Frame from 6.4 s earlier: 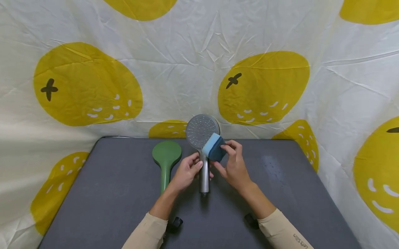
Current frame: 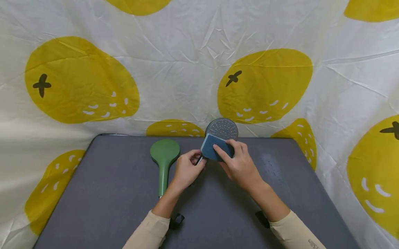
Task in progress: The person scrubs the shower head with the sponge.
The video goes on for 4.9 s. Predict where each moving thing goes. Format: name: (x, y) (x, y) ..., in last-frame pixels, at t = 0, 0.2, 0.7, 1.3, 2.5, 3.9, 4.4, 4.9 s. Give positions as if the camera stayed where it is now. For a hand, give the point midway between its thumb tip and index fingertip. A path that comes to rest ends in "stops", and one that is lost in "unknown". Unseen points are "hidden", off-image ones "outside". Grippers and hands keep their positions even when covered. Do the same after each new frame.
gray shower head: (218, 140) (216, 139) (212, 141) (211, 143) (200, 145) (194, 147) stops
blue sponge: (216, 148) (216, 148) (226, 123) (219, 134) (218, 140) (228, 145) (225, 146) (218, 144)
left hand: (209, 157) (209, 156) (209, 156) (210, 155) (204, 154) (194, 142) (192, 136) (193, 135)
right hand: (221, 155) (221, 155) (229, 129) (223, 141) (226, 147) (235, 150) (234, 151) (224, 149)

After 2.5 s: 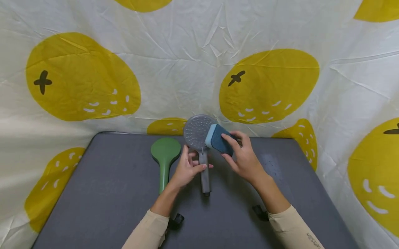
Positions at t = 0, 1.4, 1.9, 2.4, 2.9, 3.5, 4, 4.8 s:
gray shower head: (201, 144) (196, 146) (196, 144) (198, 144) (203, 137) (198, 132) stops
blue sponge: (220, 140) (230, 144) (227, 145) (220, 144) (213, 145) (209, 165) (208, 161) (203, 167)
left hand: (205, 153) (195, 141) (194, 135) (194, 134) (199, 131) (196, 123) stops
right hand: (228, 146) (238, 150) (236, 151) (226, 149) (220, 149) (217, 169) (216, 165) (210, 171)

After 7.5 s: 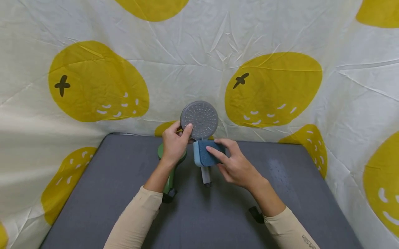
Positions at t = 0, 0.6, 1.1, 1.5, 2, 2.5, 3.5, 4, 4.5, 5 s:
gray shower head: (201, 131) (200, 131) (199, 131) (193, 131) (192, 128) (195, 129) (192, 125) (188, 125) (188, 125) (186, 129)
blue sponge: (208, 153) (209, 164) (209, 147) (205, 173) (208, 161) (210, 146) (208, 157) (211, 161) (212, 163) (212, 158)
left hand: (195, 123) (194, 123) (193, 124) (185, 122) (184, 121) (185, 123) (182, 119) (176, 119) (173, 116) (177, 118)
right hand: (217, 158) (217, 168) (216, 151) (211, 176) (215, 166) (219, 152) (215, 162) (217, 165) (218, 168) (218, 163)

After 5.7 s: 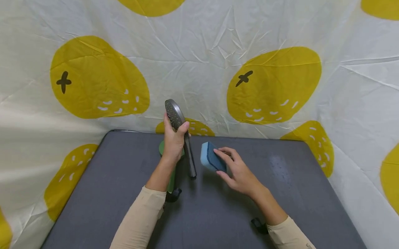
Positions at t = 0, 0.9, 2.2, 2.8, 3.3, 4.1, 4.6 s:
gray shower head: (181, 127) (186, 132) (194, 131) (194, 128) (200, 131) (194, 128) (200, 127)
blue sponge: (213, 157) (225, 149) (209, 157) (208, 165) (213, 148) (214, 174) (215, 139)
left hand: (179, 115) (184, 121) (191, 119) (188, 117) (190, 120) (185, 117) (190, 118)
right hand: (219, 162) (233, 156) (217, 161) (217, 169) (222, 150) (223, 174) (224, 142)

